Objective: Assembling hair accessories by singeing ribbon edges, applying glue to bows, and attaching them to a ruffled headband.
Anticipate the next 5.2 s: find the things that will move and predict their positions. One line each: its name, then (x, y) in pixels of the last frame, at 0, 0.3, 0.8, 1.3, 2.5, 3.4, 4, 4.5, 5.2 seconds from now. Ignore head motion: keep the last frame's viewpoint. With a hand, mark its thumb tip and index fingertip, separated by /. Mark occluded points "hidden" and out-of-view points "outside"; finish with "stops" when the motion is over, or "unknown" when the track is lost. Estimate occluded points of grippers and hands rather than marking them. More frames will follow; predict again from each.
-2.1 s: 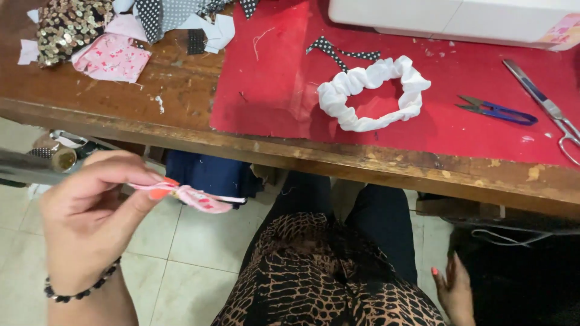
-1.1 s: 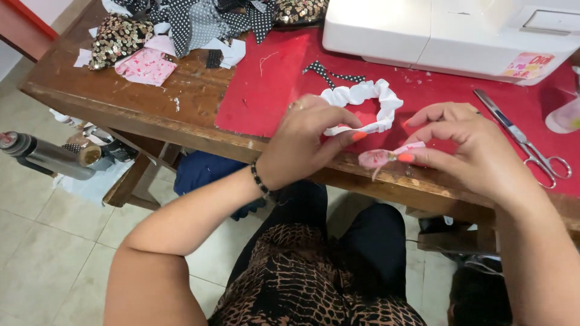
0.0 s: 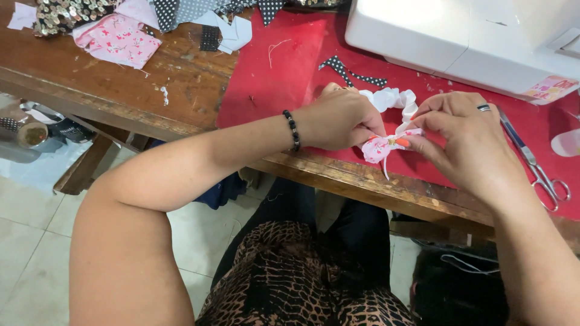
pink floral fabric bow: (390, 143) (390, 142) (393, 139) (395, 133) (387, 141) (378, 140) (386, 144) (394, 124) (383, 138)
left hand: (365, 125)/(374, 150) (393, 133)/(355, 138) (393, 144)/(367, 150) (390, 134)/(383, 136) (385, 152)/(365, 144) (372, 134)/(363, 154) (383, 145)/(367, 134) (386, 117)/(372, 130) (382, 133)/(368, 136)
right hand: (407, 145)/(412, 133) (404, 144)/(412, 133) (437, 134)/(432, 119) (411, 159)/(422, 148) (405, 151)/(397, 130) (387, 135)/(389, 139) (449, 139)/(456, 102) (433, 157)/(437, 146) (404, 167)/(409, 153)

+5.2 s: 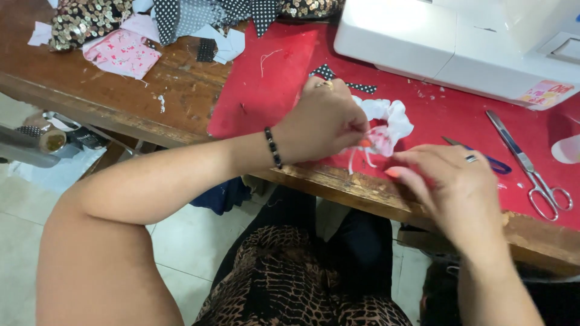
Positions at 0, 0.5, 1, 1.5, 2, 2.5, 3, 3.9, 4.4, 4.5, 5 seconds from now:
pink floral fabric bow: (372, 142) (357, 151) (349, 150) (347, 151) (343, 152) (339, 153) (334, 149) (339, 154) (335, 155) (333, 154) (329, 156)
white ruffled headband: (381, 120) (364, 121) (365, 122) (373, 122) (337, 97) (376, 141) (362, 135) (356, 132) (357, 132) (358, 131) (360, 138)
left hand: (371, 138)/(357, 141) (356, 156)/(344, 151) (349, 145)/(337, 150) (372, 151)/(354, 136) (356, 141)/(369, 145) (375, 113)/(355, 129) (355, 88)/(352, 107) (347, 90)/(353, 99) (343, 89)/(352, 102) (345, 93)/(352, 104) (364, 107)/(362, 108)
right hand: (391, 171)/(395, 157) (392, 149)/(381, 136) (408, 144)/(394, 134) (407, 136)/(398, 128) (407, 129)/(406, 125) (411, 136)/(399, 129) (396, 122)/(389, 118) (381, 121)/(383, 121) (385, 115)/(389, 122) (387, 114)/(389, 121) (384, 148)/(391, 147)

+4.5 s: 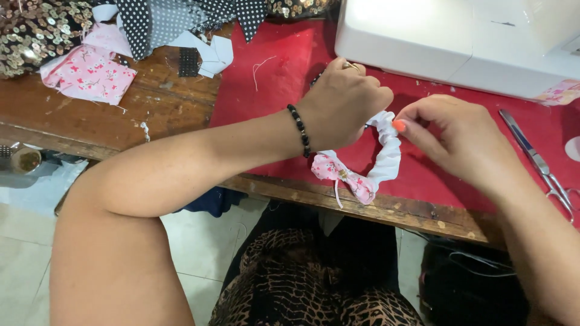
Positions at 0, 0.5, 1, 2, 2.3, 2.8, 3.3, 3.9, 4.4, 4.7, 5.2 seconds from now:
pink floral fabric bow: (343, 175) (337, 174) (344, 173) (340, 174) (338, 171) (336, 168) (342, 164) (339, 160) (340, 166) (338, 157) (337, 162)
white ruffled headband: (368, 147) (370, 151) (367, 146) (356, 143) (356, 142) (357, 143) (360, 136) (353, 133) (357, 137) (350, 138) (354, 135)
left hand: (351, 104)/(360, 117) (371, 116)/(371, 120) (370, 116)/(371, 108) (325, 122)/(329, 100) (318, 118)/(327, 103) (322, 122)/(329, 106) (325, 109)/(326, 98) (312, 126)/(317, 108) (317, 141)/(314, 114) (313, 139)/(315, 115) (315, 133)/(315, 109)
right hand: (400, 129)/(402, 135) (396, 163)/(404, 162) (418, 162)/(413, 153) (357, 120)/(362, 110) (379, 105)/(387, 113) (360, 115)/(369, 119) (366, 119)/(366, 109) (352, 101)/(359, 107) (361, 113)/(350, 99) (341, 117)/(337, 111) (345, 108)/(341, 103)

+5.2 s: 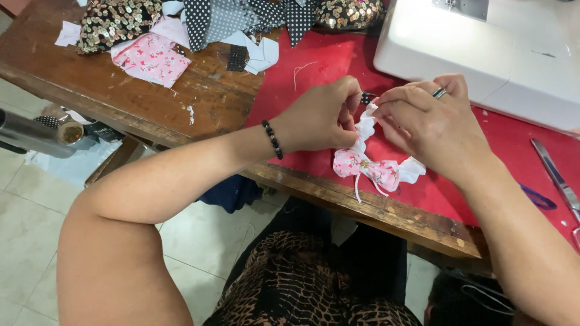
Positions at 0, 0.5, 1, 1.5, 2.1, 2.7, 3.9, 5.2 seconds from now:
pink floral fabric bow: (365, 168) (362, 163) (365, 166) (357, 161) (364, 164) (358, 181) (349, 175) (435, 216)
white ruffled headband: (385, 143) (382, 141) (388, 139) (396, 134) (393, 139) (399, 139) (396, 137) (400, 143)
left hand: (347, 137)/(351, 114) (356, 146)/(350, 117) (357, 139)/(354, 116) (350, 135)/(337, 120) (363, 159)/(365, 142) (362, 173)/(362, 177) (334, 163)/(335, 152) (421, 227)/(421, 226)
right hand: (379, 117)/(377, 111) (383, 119)/(370, 109) (379, 111)/(378, 106) (394, 99)/(400, 99) (413, 182)/(411, 153) (385, 188)/(383, 168) (392, 179)/(399, 163) unknown

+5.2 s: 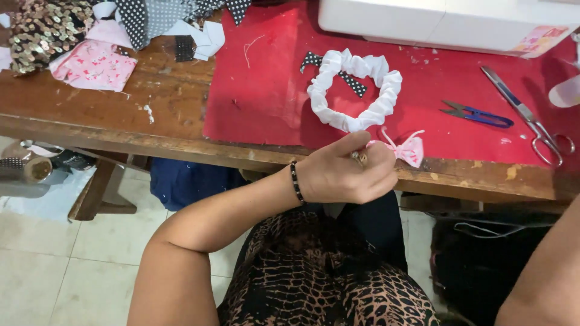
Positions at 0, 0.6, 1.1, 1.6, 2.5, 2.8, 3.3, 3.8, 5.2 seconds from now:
white ruffled headband: (354, 91) (354, 91) (383, 85) (389, 77) (392, 50) (394, 52) (392, 52) (391, 59) (384, 53)
clear glue bottle with green label: (567, 91) hidden hidden (574, 109) outside outside outside outside outside
left hand: (385, 162)/(387, 163) (314, 119)/(327, 93) (372, 106)/(360, 109) (382, 97)/(363, 106) (386, 65)/(392, 55) (386, 71)/(392, 59) (387, 76)/(392, 59) (387, 77)/(390, 63) (382, 68)/(390, 57)

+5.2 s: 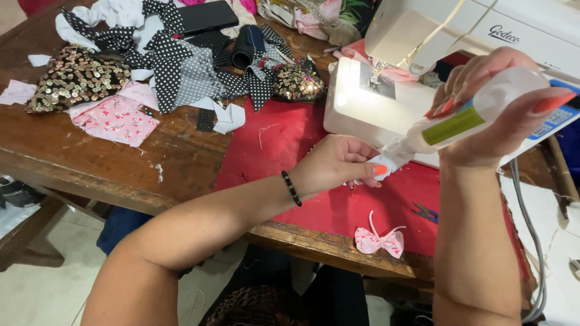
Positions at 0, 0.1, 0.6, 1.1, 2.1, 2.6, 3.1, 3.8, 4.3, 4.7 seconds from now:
white ruffled headband: (385, 161) (383, 160) (385, 160) (385, 159) (388, 160) (396, 159) (352, 177) (340, 181) stops
clear glue bottle with green label: (473, 113) (468, 117) (474, 111) (478, 114) (494, 118) (495, 177) (495, 198) outside (552, 157) hidden
left hand: (382, 171)/(385, 162) (380, 169)/(384, 160) (379, 170)/(384, 162) (380, 170)/(384, 160) (379, 169)/(387, 157) (385, 172)/(389, 156) (343, 195)/(350, 194) (333, 209)/(342, 207) (325, 208)/(334, 209) (335, 207)/(341, 207)
right hand: (560, 100)/(470, 95) (554, 104)/(463, 98) (562, 99)/(471, 89) (562, 104)/(473, 95) (578, 116)/(483, 96) unknown

